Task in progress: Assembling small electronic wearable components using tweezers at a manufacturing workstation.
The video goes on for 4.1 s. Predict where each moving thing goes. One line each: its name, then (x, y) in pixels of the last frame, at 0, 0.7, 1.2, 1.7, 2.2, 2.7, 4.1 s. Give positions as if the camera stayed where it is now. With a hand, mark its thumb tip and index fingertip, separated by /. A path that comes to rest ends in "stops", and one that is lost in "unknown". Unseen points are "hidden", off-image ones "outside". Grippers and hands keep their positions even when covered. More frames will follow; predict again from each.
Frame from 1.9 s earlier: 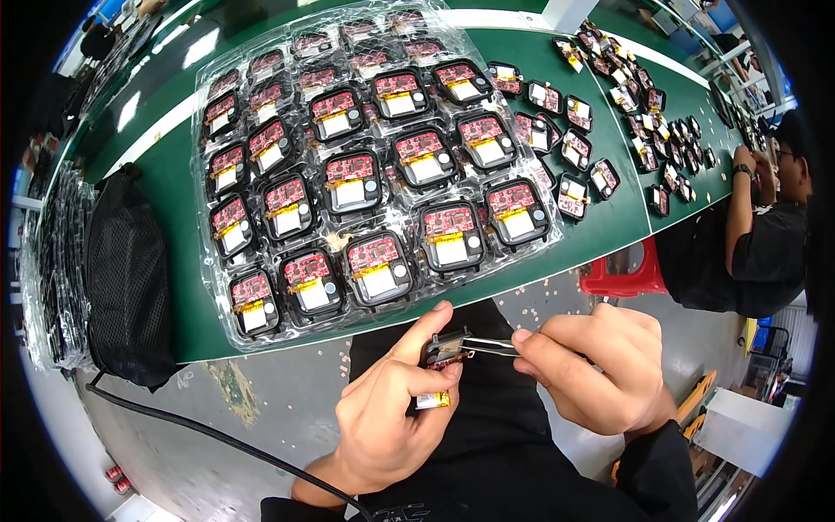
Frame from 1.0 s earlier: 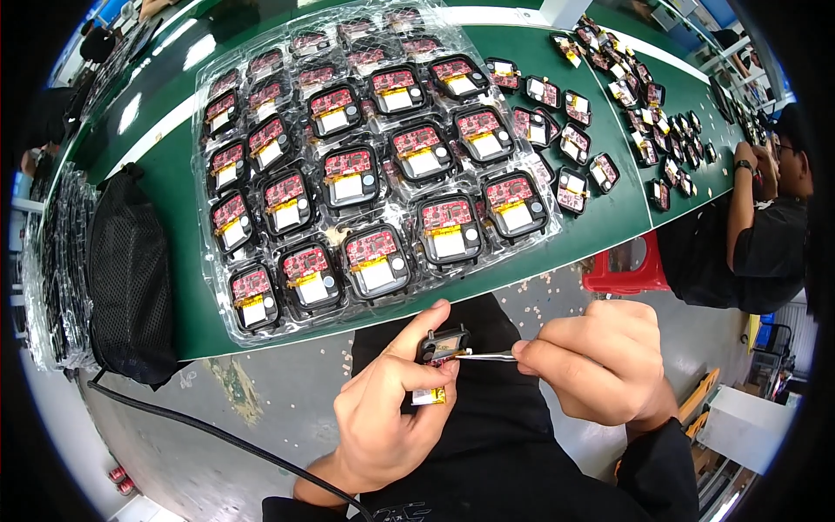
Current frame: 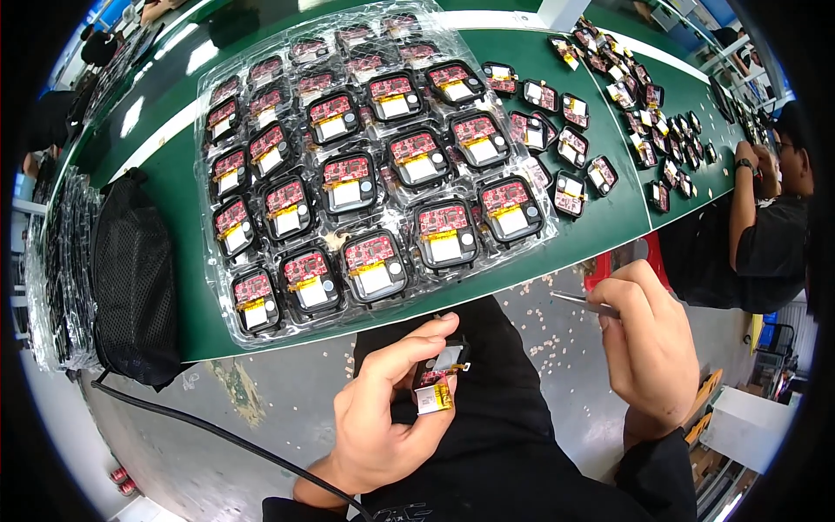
metal tweezers: (584, 304) (501, 369) (511, 362) (504, 373) (519, 342) (656, 220) (537, 427)
black watch case with red circuit board: (441, 365) (455, 369) (453, 365) (452, 361) (477, 356) (585, 193) (517, 98)
black watch case with red circuit board: (564, 51) (564, 51) (564, 51) (564, 51) (564, 51) (564, 51) (508, 372)
left hand: (457, 384)/(436, 336) (458, 386)/(454, 327) (453, 378)/(435, 316) (451, 373)/(440, 312) (462, 376)/(472, 344) (484, 412)/(449, 374) (485, 390)/(490, 313)
right hand: (606, 323)/(596, 302) (491, 374)/(479, 353) (503, 370)/(491, 347) (497, 363)/(476, 352) (482, 367)/(477, 322) (591, 204)/(618, 164) (536, 365)/(508, 377)

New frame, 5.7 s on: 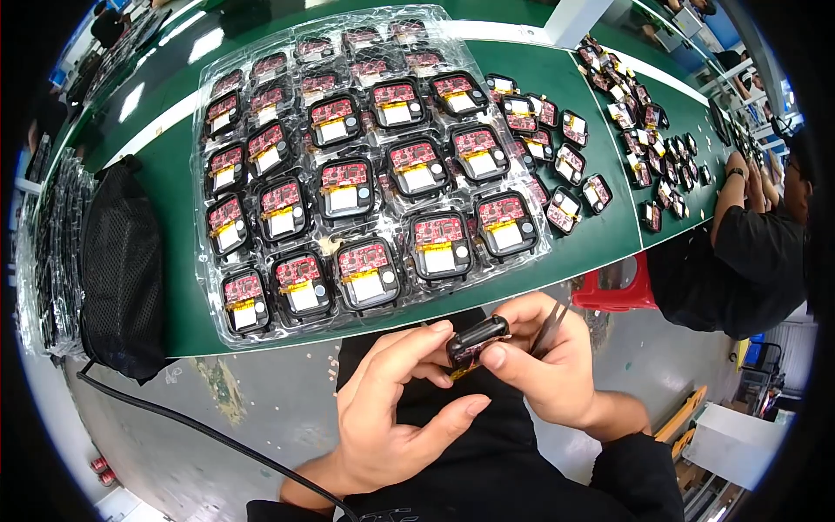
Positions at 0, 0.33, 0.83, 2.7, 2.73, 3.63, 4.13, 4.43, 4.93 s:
metal tweezers: (548, 330) (521, 346) (477, 350) (469, 352) (466, 351) (541, 346) (449, 399) (490, 380) (504, 375)
black watch case with red circuit board: (476, 342) (446, 356) (419, 357) (414, 358) (414, 358) (429, 364) (433, 382) (441, 365) (433, 357)
left hand: (482, 404)/(429, 320) (441, 362)/(429, 316) (414, 363)/(412, 315) (404, 365)/(402, 319) (403, 365)/(402, 319) (417, 375)/(408, 341) (443, 392)/(432, 307) (430, 372)/(430, 312) (428, 362)/(418, 332)
right hand: (490, 356)/(486, 328) (475, 381)/(454, 338) (503, 363)/(508, 344) (498, 371)/(499, 358) (502, 363)/(502, 351) (580, 351)/(562, 330) (468, 399)/(448, 370) (475, 381)/(458, 349) (482, 375)/(472, 347)

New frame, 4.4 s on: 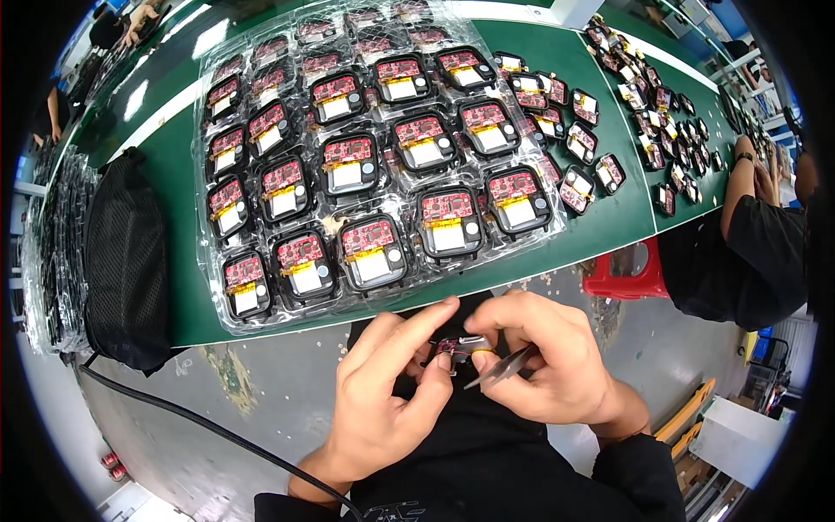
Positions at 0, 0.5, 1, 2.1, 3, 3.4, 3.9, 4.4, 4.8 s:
metal tweezers: (502, 368) (516, 363) (514, 386) (505, 356) (523, 340) (521, 324) (509, 306) (508, 313) (669, 189)
black watch case with red circuit board: (451, 351) (443, 343) (443, 344) (465, 349) (459, 353) (453, 338) (449, 334) (469, 354) (623, 167)
left hand: (440, 360)/(440, 296) (437, 348)/(427, 317) (441, 349)/(431, 325) (451, 366)/(454, 328) (443, 354)/(453, 317) (441, 349)/(435, 315) (440, 346)/(432, 314) (458, 364)/(467, 331) (472, 400)/(462, 343)
right hand: (486, 368)/(469, 334) (494, 363)/(484, 333) (486, 362)/(486, 346) (473, 344)/(478, 320) (459, 356)/(463, 330) (464, 343)/(466, 321) (465, 336)/(457, 321) (470, 348)/(463, 333) (626, 179)/(633, 173)

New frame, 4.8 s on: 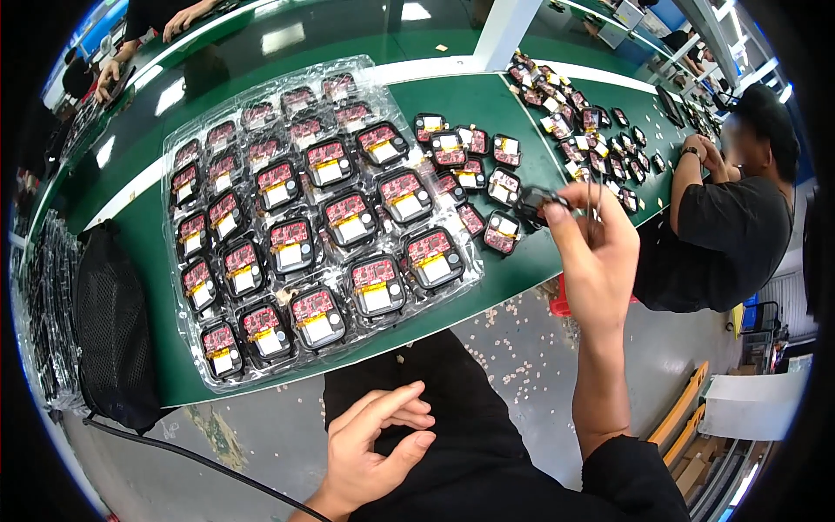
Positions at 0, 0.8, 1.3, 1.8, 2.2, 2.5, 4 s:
metal tweezers: (595, 211) (516, 105) (524, 413) (451, 414) (432, 373) (425, 372) (512, 312)
black watch case with red circuit board: (540, 205) (476, 170) stops
black watch case with red circuit board: hidden hidden (465, 345) (401, 380) (388, 385) (386, 386) (386, 394)
beige adhesive backing square: hidden hidden hidden (405, 371) (396, 372) (388, 374) (489, 292)
left hand: (434, 433)/(416, 384) (454, 434)/(453, 393) (418, 426)/(430, 382) (423, 392)/(385, 338) (406, 395)/(375, 352) (404, 396)/(370, 351) (399, 414)/(365, 350)
right hand: (550, 212)/(558, 204) (505, 115)/(527, 111) (496, 342)/(507, 343) (426, 423)/(435, 363) (467, 382)/(459, 363) (463, 382)/(453, 366) (536, 337)/(516, 303)

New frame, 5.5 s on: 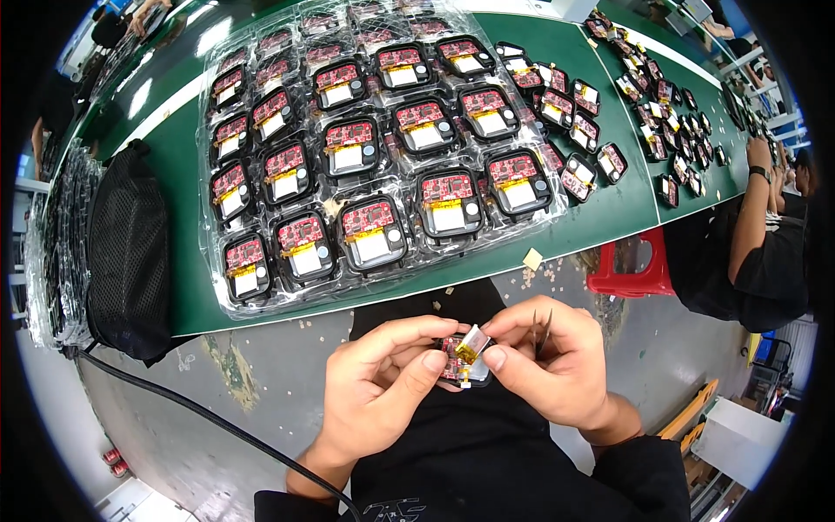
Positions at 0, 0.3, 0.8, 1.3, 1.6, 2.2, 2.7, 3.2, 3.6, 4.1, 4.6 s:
metal tweezers: (540, 334) (538, 343) (512, 348) (515, 346) (516, 346) (519, 344) (499, 360) (490, 375) (502, 357) (509, 351) (507, 344)
black watch case with red circuit board: (463, 359) (464, 359) (462, 358) (457, 330) (450, 322) (442, 327) stops
left hand: (439, 356)/(446, 319) (443, 368)/(453, 322) (440, 368)/(450, 326) (445, 356)/(434, 302) (440, 347)/(424, 295) (441, 346)/(427, 312) (449, 348)/(436, 323) (446, 334)/(435, 320) (447, 338)/(441, 308) (448, 340)/(436, 302) (445, 340)/(429, 299)
right hand: (482, 354)/(485, 329) (482, 359)/(483, 331) (479, 364)/(479, 333) (482, 330)/(487, 301) (479, 331)/(477, 302) (485, 341)/(480, 319) (484, 338)/(477, 315) (481, 346)/(475, 327) (483, 331)/(476, 315) (493, 328)/(481, 313) (477, 329)/(470, 316)

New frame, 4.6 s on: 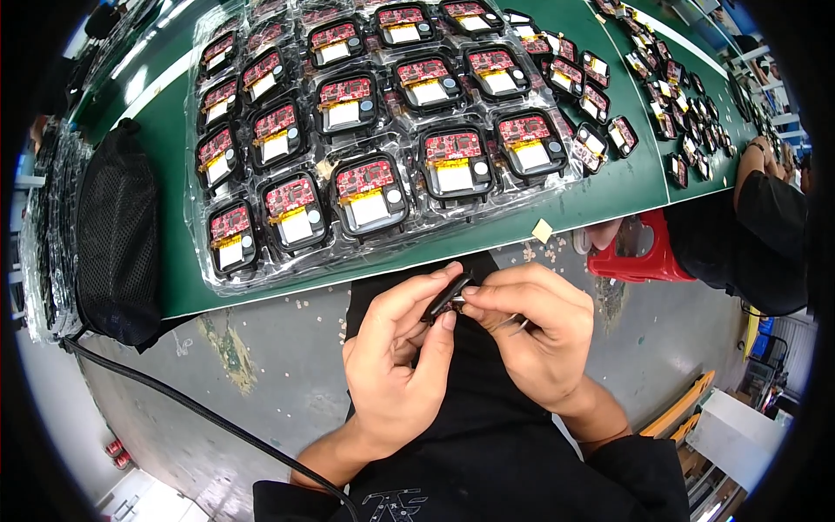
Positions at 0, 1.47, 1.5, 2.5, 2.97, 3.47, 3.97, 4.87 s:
metal tweezers: (514, 322) (505, 310) (502, 313) (579, 8) (587, 24) (660, 60) (485, 402) (491, 304)
black watch case with red circuit board: (447, 298) (481, 308) (483, 309) (526, 30) stops
black watch case with red circuit board: hidden hidden hidden hidden hidden (628, 34) (454, 328) (448, 306)
left hand: (448, 317)/(430, 272) (464, 331)/(436, 273) (464, 333)/(441, 279) (502, 378)/(503, 328) (490, 366)/(493, 321) (483, 361)/(483, 313) (435, 345)/(439, 277) (449, 327)/(426, 269)
right hand: (482, 306)/(474, 291) (487, 311)/(488, 290) (489, 314)/(488, 292) (585, 23)/(595, 25) (580, 36)/(594, 34) (617, 67)/(648, 33) (463, 366)/(484, 320) (522, 320)/(516, 282)

